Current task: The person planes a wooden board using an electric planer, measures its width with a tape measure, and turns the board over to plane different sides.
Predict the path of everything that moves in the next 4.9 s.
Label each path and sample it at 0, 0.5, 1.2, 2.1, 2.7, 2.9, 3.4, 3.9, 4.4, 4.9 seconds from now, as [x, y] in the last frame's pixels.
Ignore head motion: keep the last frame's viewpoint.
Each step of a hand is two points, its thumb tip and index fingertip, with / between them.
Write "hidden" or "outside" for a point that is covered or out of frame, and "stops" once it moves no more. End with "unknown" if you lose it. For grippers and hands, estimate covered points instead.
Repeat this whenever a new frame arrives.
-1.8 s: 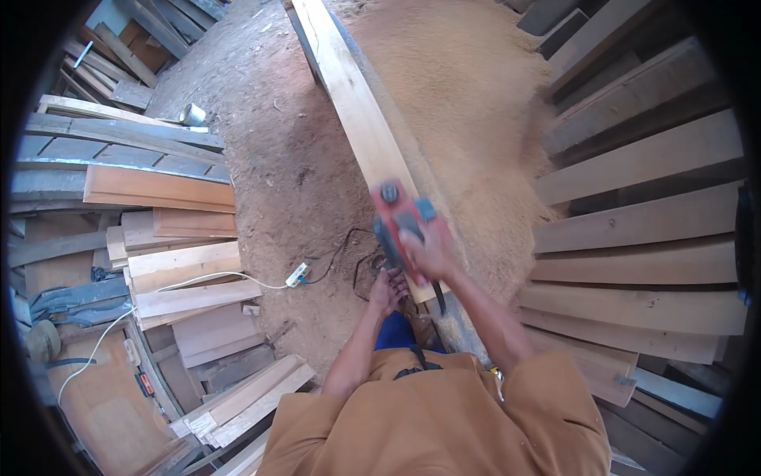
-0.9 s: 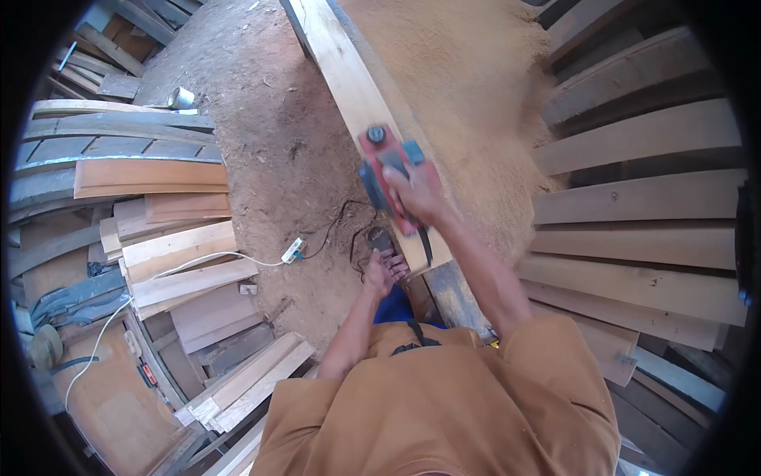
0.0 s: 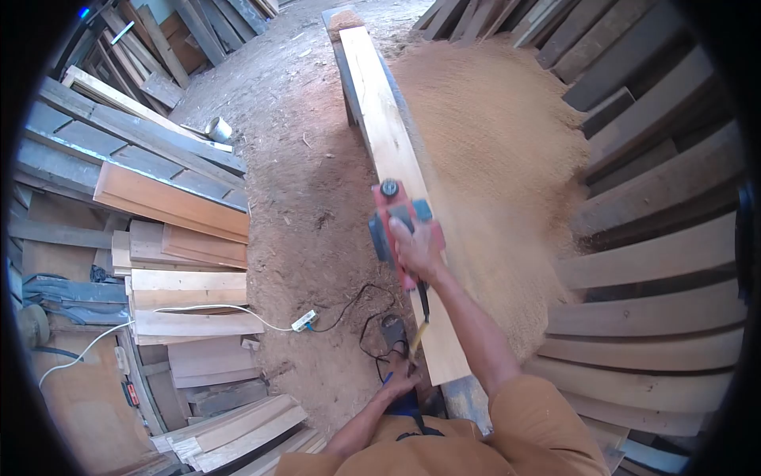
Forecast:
red electric planer: [402, 228] [367, 112] [454, 331] [387, 119] [456, 290] [469, 360] [419, 191] [392, 112] [458, 291] [457, 291]
long pale wooden board: [394, 161] [386, 168] [408, 184] [396, 171] [421, 195] [421, 195] [398, 146] [396, 156] [413, 186] [413, 186]
left hand: [417, 372]/[416, 362] [430, 325]/[410, 312] [444, 396]/[445, 384] [428, 331]/[413, 317] [440, 374]/[435, 353] [449, 404]/[445, 379] [419, 313]/[408, 304] [422, 306]/[409, 295] [438, 379]/[435, 358] [422, 354]/[400, 334]
right hand: [392, 221]/[397, 232] [357, 85]/[363, 106] [453, 353]/[454, 345] [378, 89]/[383, 110] [452, 306]/[454, 298] [465, 388]/[464, 376] [415, 178]/[420, 194] [385, 89]/[391, 110] [455, 307]/[457, 308] [454, 304]/[455, 305]

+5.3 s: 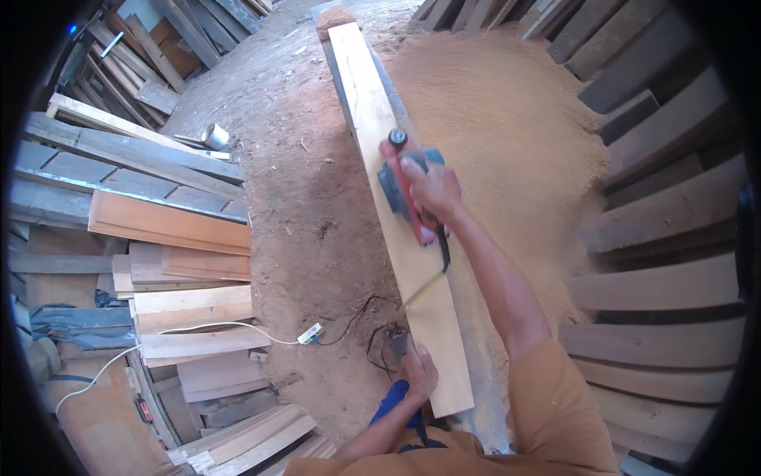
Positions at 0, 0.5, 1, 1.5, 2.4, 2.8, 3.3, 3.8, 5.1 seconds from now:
red electric planer: [409, 186] [397, 138] [475, 404] [451, 318] [393, 144] [445, 356] [417, 270] [427, 309] [471, 416]
long pale wooden board: [378, 161] [398, 205] [417, 246] [417, 246] [397, 211] [397, 196] stops
left hand: [425, 348]/[415, 335] [423, 350]/[412, 333] [443, 432]/[446, 406] [410, 364]/[398, 350] [421, 331]/[405, 316] [385, 360]/[406, 357] [385, 366]/[405, 367] [392, 368]/[406, 370] [409, 374]/[429, 369]
right hand: [404, 161]/[415, 187] [388, 110]/[397, 131] [471, 428]/[473, 410] [444, 333]/[449, 327] [384, 119]/[390, 142] [441, 383]/[442, 367] [407, 267]/[416, 266] [419, 305]/[420, 312] [466, 438]/[468, 417]

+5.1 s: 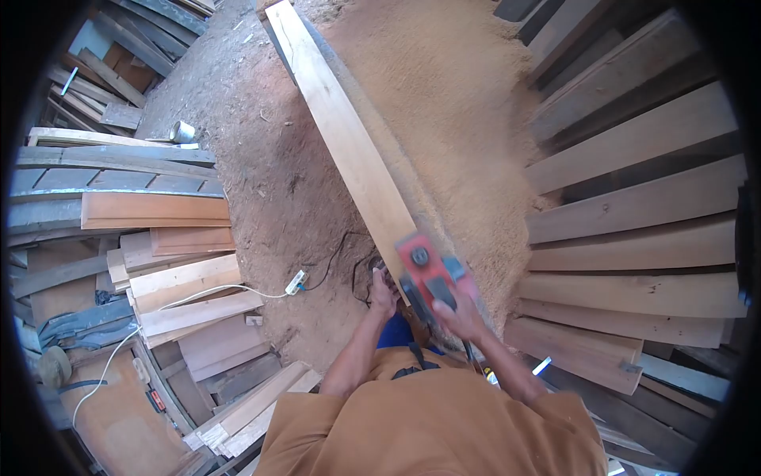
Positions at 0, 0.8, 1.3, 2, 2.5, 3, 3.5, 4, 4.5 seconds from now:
red electric planer: [433, 281] [337, 96] [351, 120] [472, 286] [457, 286] [458, 283] [455, 274] stops
long pale wooden board: [351, 148] [333, 129] [319, 95] [332, 135] [337, 133] [344, 145] [347, 160] [347, 162] [336, 173]
yellow and black tape measure: [490, 376] [490, 376] [490, 376] [490, 376] [490, 376] [490, 376] [490, 376] [490, 376] [474, 370]
left hand: [374, 266]/[395, 263] [385, 256]/[380, 247] [384, 257]/[382, 250] [387, 292]/[377, 284] [410, 297]/[374, 289] [397, 289]/[392, 271] [395, 291]/[391, 273] [398, 294]/[373, 278] [356, 282]/[375, 276]
right hand: [433, 303]/[433, 288] [317, 71]/[330, 86] [339, 103]/[349, 122] [465, 298]/[481, 271] [452, 302]/[458, 309] [454, 300]/[460, 310] [450, 292]/[457, 301] [465, 295]/[469, 285] [484, 363]/[494, 349]

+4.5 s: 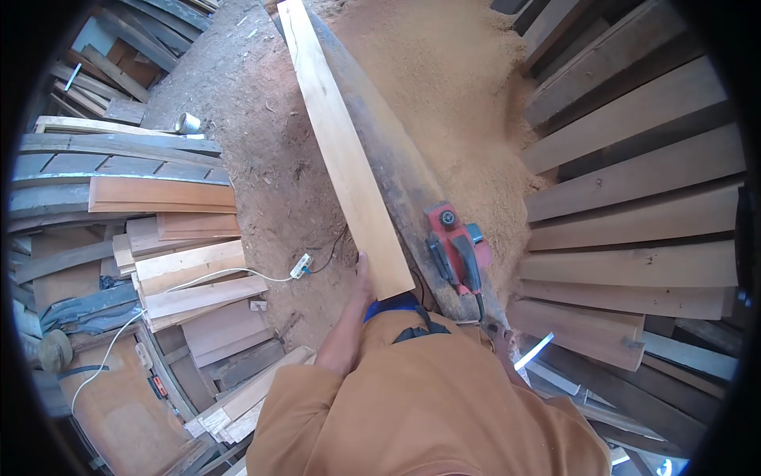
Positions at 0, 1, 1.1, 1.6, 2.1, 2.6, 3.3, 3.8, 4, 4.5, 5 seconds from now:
long pale wooden board: [344, 150] [331, 150] [331, 151] [328, 154] [333, 152] [335, 160] [336, 162] [337, 163] [337, 162] [337, 159] [332, 138]
yellow and black tape measure: [484, 335] [444, 319] [435, 320] [398, 305] [350, 289] [387, 279] [389, 278] [404, 272] [405, 272] [401, 274] [507, 253]
left hand: [362, 251]/[380, 247] [350, 277]/[345, 277] [352, 280]/[346, 277] [350, 282]/[364, 282] [352, 281]/[365, 282] [351, 282]/[354, 282] [351, 284]/[350, 279] [355, 283]/[352, 279] [355, 283]/[352, 279] [350, 277]/[353, 273] [370, 268]/[374, 262]
right hand: [487, 338]/[497, 324] [437, 321]/[435, 305] [425, 322]/[423, 303] [391, 306]/[385, 288] [351, 298]/[350, 262] [390, 292]/[385, 272] [391, 290]/[385, 273] [411, 285]/[401, 267] [411, 286]/[401, 268] [408, 287]/[398, 270] [499, 254]/[511, 239]

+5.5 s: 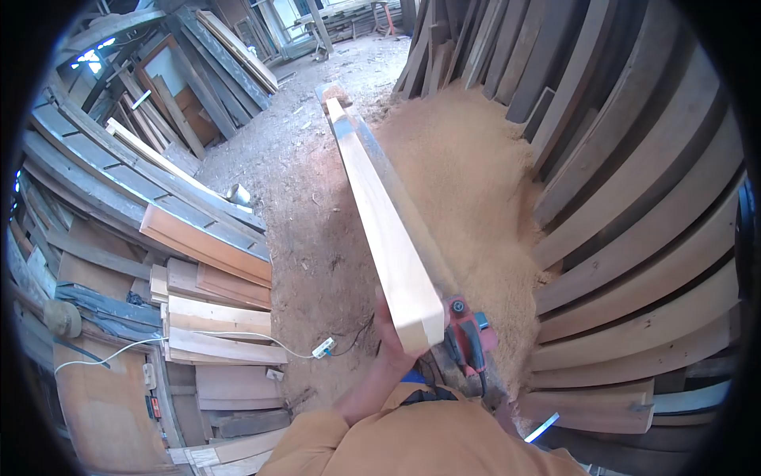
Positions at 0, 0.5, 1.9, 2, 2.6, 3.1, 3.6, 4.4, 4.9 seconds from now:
red electric planer: [466, 337] [466, 337] [476, 334] [481, 336] [464, 344] [430, 302] [442, 358] [429, 341] [402, 286]
long pale wooden board: [384, 226] [372, 165] [398, 206] [403, 209] [420, 242] [417, 246] [419, 256] [405, 255] [410, 251]
left hand: [379, 292]/[419, 277] [368, 199]/[402, 185] [407, 294]/[423, 291] [414, 312]/[424, 309] [406, 322]/[422, 324] [402, 327]/[419, 323] [397, 331]/[417, 330] [389, 333]/[418, 335] [390, 336]/[417, 341]
right hand: [487, 397]/[502, 390] [501, 410]/[513, 405] [471, 347]/[473, 336] [478, 349]/[478, 339] [470, 357]/[469, 360] [432, 298]/[435, 299] [445, 370]/[446, 365] [427, 350]/[430, 344] [396, 279]/[405, 279]

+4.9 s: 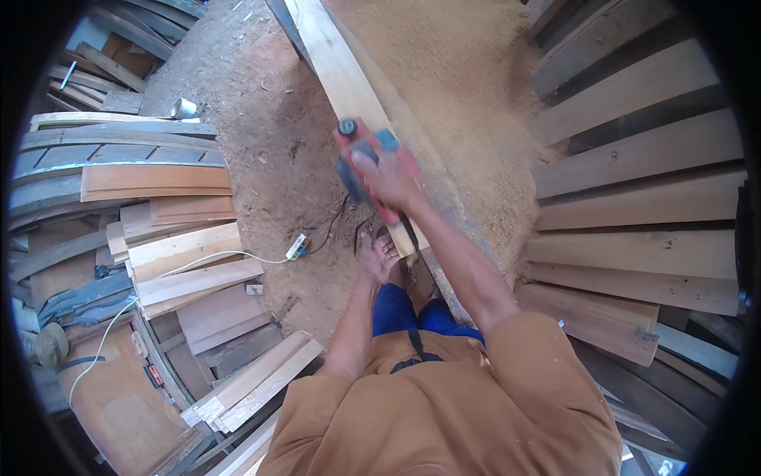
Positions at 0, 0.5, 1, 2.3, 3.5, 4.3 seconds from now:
red electric planer: [369, 164] [423, 270] [356, 133] [400, 155] [418, 216] [445, 244]
left hand: [363, 231]/[397, 233] [365, 230]/[397, 231] [368, 231]/[397, 235] [370, 218]/[392, 209] [399, 187]/[403, 175] [407, 185]/[390, 171]
right hand: [356, 157]/[370, 155] [423, 296]/[425, 278] [341, 121]/[354, 122] [394, 151]/[399, 161] [417, 223]/[422, 228] [447, 253]/[448, 253]

